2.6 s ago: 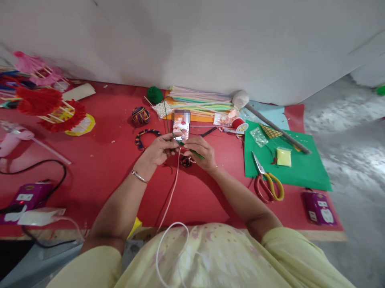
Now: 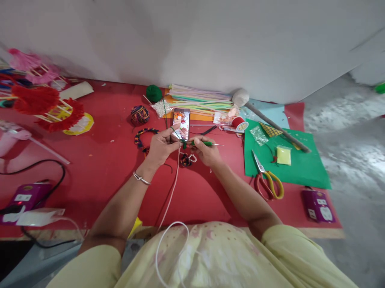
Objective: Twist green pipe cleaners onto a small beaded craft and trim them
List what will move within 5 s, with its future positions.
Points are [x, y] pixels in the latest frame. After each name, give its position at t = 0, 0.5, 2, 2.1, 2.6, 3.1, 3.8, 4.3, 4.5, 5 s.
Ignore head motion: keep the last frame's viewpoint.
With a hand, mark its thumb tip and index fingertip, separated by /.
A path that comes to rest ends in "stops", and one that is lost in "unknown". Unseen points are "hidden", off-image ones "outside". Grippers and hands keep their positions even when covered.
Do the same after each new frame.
green-handled crochet hook: [205, 143] [196, 151] [204, 150] [204, 150] [211, 148] [203, 145] [198, 146] [197, 139] stops
small green yarn crochet piece: [187, 145] [181, 143] [182, 146] [181, 147] [182, 150] [184, 154] [182, 146] [179, 142] [184, 145] [185, 143]
left hand: [185, 144]/[183, 127] [185, 142]/[181, 127] [183, 146]/[183, 132] [182, 146]/[183, 132] [183, 152]/[185, 140] [186, 153]/[187, 145] [183, 145]/[183, 142] [181, 141]/[179, 139] [185, 143]/[185, 142] [184, 141]/[184, 140]
right hand: [195, 140]/[191, 141] [184, 147]/[182, 142] [192, 154]/[189, 145] [192, 154]/[188, 146] [199, 158]/[194, 149] [200, 144]/[193, 147] [188, 152]/[186, 129] [185, 147]/[183, 133] [186, 146]/[188, 142] [187, 146]/[190, 141]

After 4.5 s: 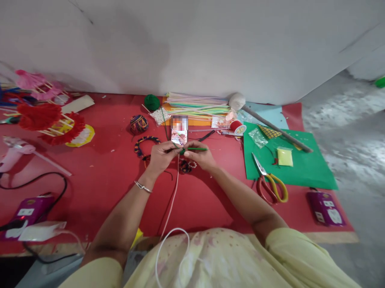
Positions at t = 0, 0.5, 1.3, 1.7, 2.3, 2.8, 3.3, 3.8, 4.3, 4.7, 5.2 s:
green-handled crochet hook: [196, 149] [196, 147] [197, 146] [198, 149] [199, 147] [201, 148] [197, 146] [201, 148] stops
right hand: [184, 153]/[186, 149] [185, 153]/[188, 147] [186, 152]/[190, 147] [187, 155]/[191, 151] [187, 153]/[191, 147] [192, 146]/[189, 153] [188, 152]/[191, 148] [191, 150]/[190, 149] [195, 143]/[189, 145] [195, 144]/[189, 145] [191, 147]/[188, 146]

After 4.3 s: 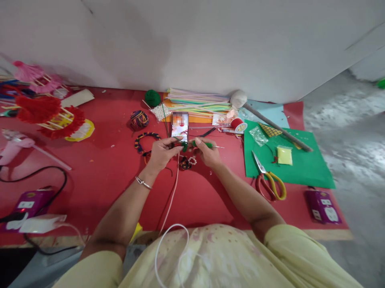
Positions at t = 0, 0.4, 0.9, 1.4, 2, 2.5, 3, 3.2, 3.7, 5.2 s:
green-handled crochet hook: [204, 145] [205, 145] [203, 145] [194, 139] [199, 142] [201, 142] [202, 141] [203, 141] [203, 144] [201, 149]
small green yarn crochet piece: [186, 146] [185, 147] [183, 147] [175, 144] [180, 145] [183, 144] [182, 144] [182, 144] [180, 144] [184, 144]
left hand: [184, 148]/[182, 139] [184, 148]/[183, 140] [183, 146]/[182, 142] [175, 142]/[175, 140] [180, 145]/[179, 140] [180, 143]/[180, 140] [178, 142]/[177, 139] stops
right hand: [196, 140]/[190, 142] [196, 140]/[190, 141] [192, 143]/[189, 142] [185, 140]/[175, 126] [185, 142]/[182, 142] [186, 142]/[185, 138] [190, 141]/[187, 140] [191, 141]/[187, 140] [188, 142]/[184, 140] [189, 143]/[186, 142]

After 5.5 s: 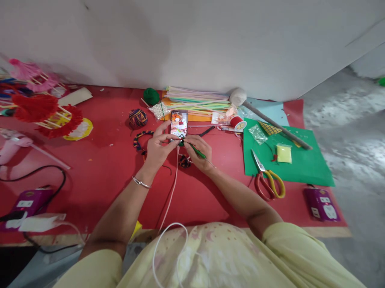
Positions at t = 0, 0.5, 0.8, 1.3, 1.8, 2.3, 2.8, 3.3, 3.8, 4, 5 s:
green-handled crochet hook: [197, 151] [197, 152] [196, 153] [195, 152] [194, 155] [195, 152] [196, 151] [197, 151] [194, 155] [195, 154] [203, 143]
small green yarn crochet piece: [182, 142] [180, 142] [181, 143] [180, 143] [180, 145] [181, 142] [181, 142] [183, 144] [181, 145] [182, 146] [190, 139]
left hand: [178, 141]/[179, 139] [177, 140]/[178, 138] [178, 141]/[178, 140] [177, 141]/[178, 142] [175, 144]/[176, 147] [177, 139]/[178, 141] [177, 139]/[178, 142] [181, 142]/[180, 139] [181, 141]/[180, 142] [183, 145]/[181, 144] [180, 142]/[180, 137]
right hand: [186, 146]/[183, 142] [186, 146]/[183, 142] [186, 147]/[183, 143] [186, 147]/[182, 144] [184, 149]/[180, 145] [186, 145]/[183, 141] [186, 145]/[183, 142] [187, 145]/[185, 142] [186, 149]/[183, 144] [186, 148]/[183, 144] [194, 138]/[192, 136]

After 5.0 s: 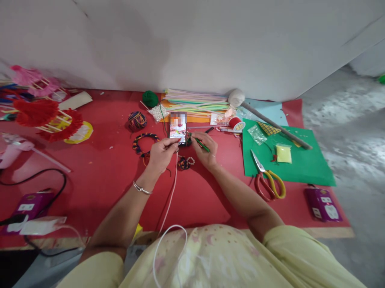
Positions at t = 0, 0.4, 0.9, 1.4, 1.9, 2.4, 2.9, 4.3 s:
green-handled crochet hook: [202, 145] [200, 145] [199, 145] [198, 148] [195, 152] [194, 154] [194, 156] [201, 151]
small green yarn crochet piece: [188, 141] [186, 142] [182, 148] [182, 149] [180, 143] stops
left hand: [178, 144]/[179, 139] [145, 133]/[144, 126] [177, 145]/[175, 135] [181, 144]/[179, 140] [181, 144]/[178, 134] [178, 138]/[176, 134] [180, 142]/[178, 139] [179, 145]/[177, 137]
right hand: [193, 140]/[191, 137] [190, 141]/[188, 139] [184, 146]/[183, 142] [186, 147]/[184, 145] [184, 149]/[181, 146] [185, 150]/[181, 146] [185, 151]/[181, 147] [188, 150]/[184, 149]

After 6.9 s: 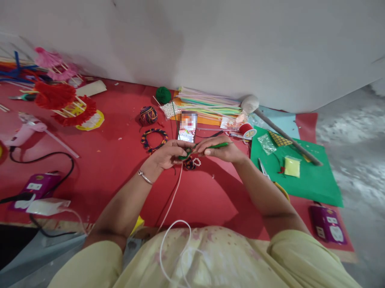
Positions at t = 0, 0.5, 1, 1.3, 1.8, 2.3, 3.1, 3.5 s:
green-handled crochet hook: [217, 146] [210, 147] [215, 146] [211, 147] [205, 143] [207, 141] [211, 146] [207, 143]
small green yarn crochet piece: [185, 155] [191, 147] [197, 144] [195, 146] [192, 145] [192, 146] [192, 147] [188, 147]
left hand: [186, 156]/[195, 148] [192, 147]/[191, 130] [195, 149]/[188, 125] [196, 149]/[190, 129] [191, 142]/[188, 133] [190, 141]/[187, 131] [194, 146]/[186, 127] [191, 143]/[183, 125]
right hand: [205, 155]/[197, 152] [202, 147]/[196, 146] [205, 141]/[201, 139] [199, 143]/[197, 141] [193, 150]/[194, 141] [196, 144]/[193, 141] [199, 144]/[197, 144] [197, 145]/[193, 137]

